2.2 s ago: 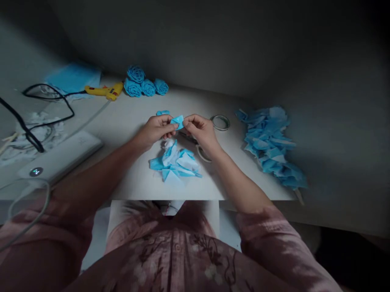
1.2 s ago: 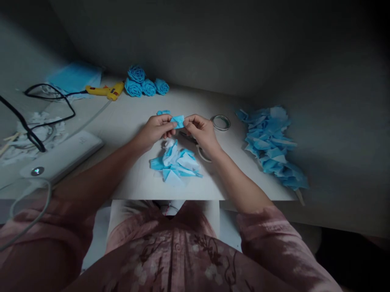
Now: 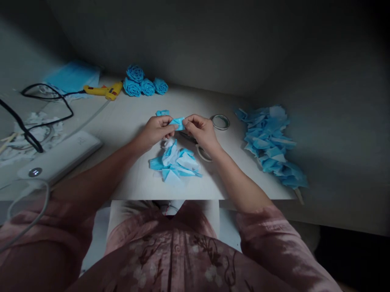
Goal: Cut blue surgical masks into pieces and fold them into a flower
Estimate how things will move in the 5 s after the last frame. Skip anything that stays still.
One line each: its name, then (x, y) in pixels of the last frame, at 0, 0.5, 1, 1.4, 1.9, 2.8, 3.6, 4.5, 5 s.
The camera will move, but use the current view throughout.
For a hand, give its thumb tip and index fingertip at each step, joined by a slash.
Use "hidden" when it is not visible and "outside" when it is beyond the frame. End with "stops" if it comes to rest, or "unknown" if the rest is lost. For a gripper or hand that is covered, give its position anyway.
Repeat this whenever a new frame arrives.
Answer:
small folded blue mask piece: (178, 123) (177, 123) (178, 122) (177, 123) (178, 124) (175, 120) (174, 115) (180, 125) (179, 125)
left hand: (178, 127)/(173, 130) (177, 127)/(172, 129) (180, 126)/(175, 130) (179, 126)/(175, 127) (180, 126)/(174, 126) (174, 121)/(171, 122) (172, 118)/(169, 119) (179, 127)/(175, 127) (179, 127)/(176, 127)
right hand: (182, 120)/(184, 127) (181, 119)/(185, 125) (179, 120)/(184, 125) (178, 121)/(184, 125) (180, 121)/(180, 114) (195, 106)/(193, 101) (194, 136)/(191, 136) (189, 124)/(185, 128) (184, 128)/(184, 134)

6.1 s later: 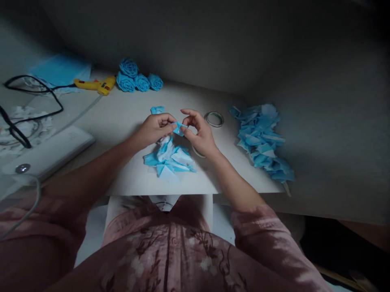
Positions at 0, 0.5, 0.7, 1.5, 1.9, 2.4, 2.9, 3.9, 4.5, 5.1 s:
small folded blue mask piece: (179, 128) (178, 122) (178, 121) (169, 114) (168, 112) (172, 115) (172, 119) (178, 125) stops
left hand: (177, 127)/(175, 127) (177, 125)/(171, 124) (177, 126)/(170, 126) (169, 117)/(165, 118) (171, 113)/(165, 115) (173, 116)/(172, 118) (174, 117)/(171, 120) (181, 123)/(176, 128) stops
right hand: (179, 127)/(180, 112) (180, 126)/(179, 109) (179, 128)/(178, 111) (194, 117)/(191, 109) (184, 134)/(181, 132) (185, 132)/(181, 131) (187, 129)/(184, 130) (190, 123)/(185, 124) (185, 125)/(181, 127) (182, 129)/(176, 125)

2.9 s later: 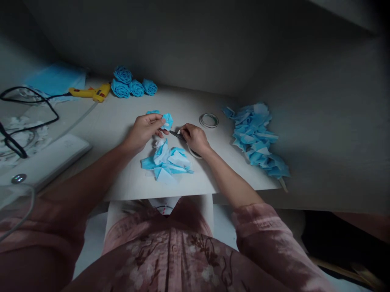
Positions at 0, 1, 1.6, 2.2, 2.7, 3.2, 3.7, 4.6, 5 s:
small folded blue mask piece: (167, 122) (173, 127) (171, 126) (170, 128) (172, 127) (172, 128) (173, 125) (178, 128) (179, 133)
left hand: (169, 120)/(166, 122) (176, 125)/(172, 130) (177, 123)/(171, 129) (177, 122)/(171, 129) (177, 124)/(171, 130) (177, 132)/(173, 133) (177, 130)/(171, 133) (175, 130)/(171, 132) (176, 134)/(171, 135)
right hand: (183, 130)/(180, 132) (184, 124)/(180, 126) (180, 127)/(176, 129) (177, 131)/(171, 128) (180, 128)/(176, 128) (178, 129)/(174, 129) (184, 120)/(181, 112) (178, 125)/(178, 112) (177, 126)/(176, 114)

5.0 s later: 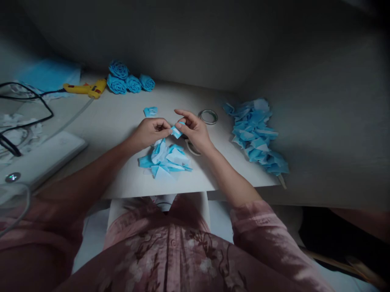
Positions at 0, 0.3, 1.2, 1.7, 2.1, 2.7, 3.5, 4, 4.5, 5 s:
small folded blue mask piece: (177, 131) (176, 126) (174, 130) (173, 124) (172, 125) (173, 130) (176, 129) (176, 131) (174, 125) (172, 125)
left hand: (174, 131)/(169, 133) (172, 129)/(168, 131) (177, 132)/(167, 134) (172, 124)/(167, 128) (174, 129)/(166, 132) (173, 132)/(166, 136) (173, 129)/(169, 132) (173, 129)/(169, 132) (169, 120)/(166, 127) (174, 129)/(167, 131)
right hand: (175, 123)/(174, 111) (187, 112)/(179, 106) (173, 122)/(174, 111) (174, 124)/(174, 110) (178, 120)/(175, 109) (174, 123)/(171, 111) (176, 119)/(177, 107) (175, 123)/(174, 106) (176, 123)/(175, 107) (178, 121)/(175, 108)

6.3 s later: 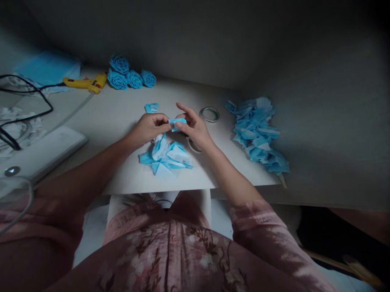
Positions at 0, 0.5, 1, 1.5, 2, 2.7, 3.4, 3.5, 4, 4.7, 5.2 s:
small folded blue mask piece: (177, 124) (177, 121) (176, 120) (142, 91) (152, 99) (173, 107) (168, 114) (166, 113) (173, 113) (174, 120) (174, 120)
left hand: (175, 127)/(167, 129) (175, 125)/(167, 126) (172, 123)/(165, 124) (137, 96)/(136, 98) (147, 102)/(147, 105) (140, 100)/(142, 98) (144, 102)/(150, 105) (151, 105)/(156, 108) (148, 104)/(152, 105) (136, 101)/(141, 101) (136, 99)/(141, 102)
right hand: (174, 121)/(174, 106) (191, 105)/(181, 100) (178, 118)/(178, 106) (191, 108)/(188, 104) (186, 110)/(184, 105) (177, 104)/(178, 102) (171, 108)/(170, 105) (170, 108)/(169, 106) (174, 103)/(172, 104) (182, 100)/(179, 103) (182, 101)/(178, 104)

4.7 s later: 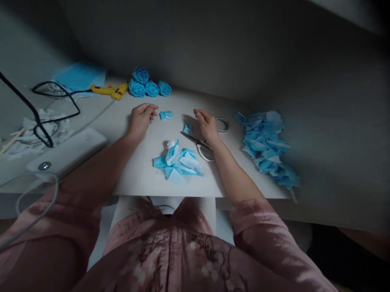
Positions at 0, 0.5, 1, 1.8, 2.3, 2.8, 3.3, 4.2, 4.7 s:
blue and white mask flower: (177, 162) (177, 162) (177, 162) (177, 162) (177, 162) (177, 162) (177, 162) (175, 151) (175, 149)
left hand: (153, 108)/(157, 109) (153, 106)/(157, 109) (152, 98)/(158, 108) (158, 110)/(163, 113) (162, 121)/(167, 121) (170, 122)/(175, 123) (176, 130)/(181, 128) (174, 128)/(180, 118) (181, 131)/(185, 121)
right hand: (195, 110)/(191, 112) (195, 111)/(190, 113) (213, 104)/(208, 107) (204, 126)/(200, 121) (191, 128)/(185, 124) (189, 138)/(185, 139) (184, 148)/(179, 140) (185, 147)/(183, 147) (183, 137)/(182, 136)

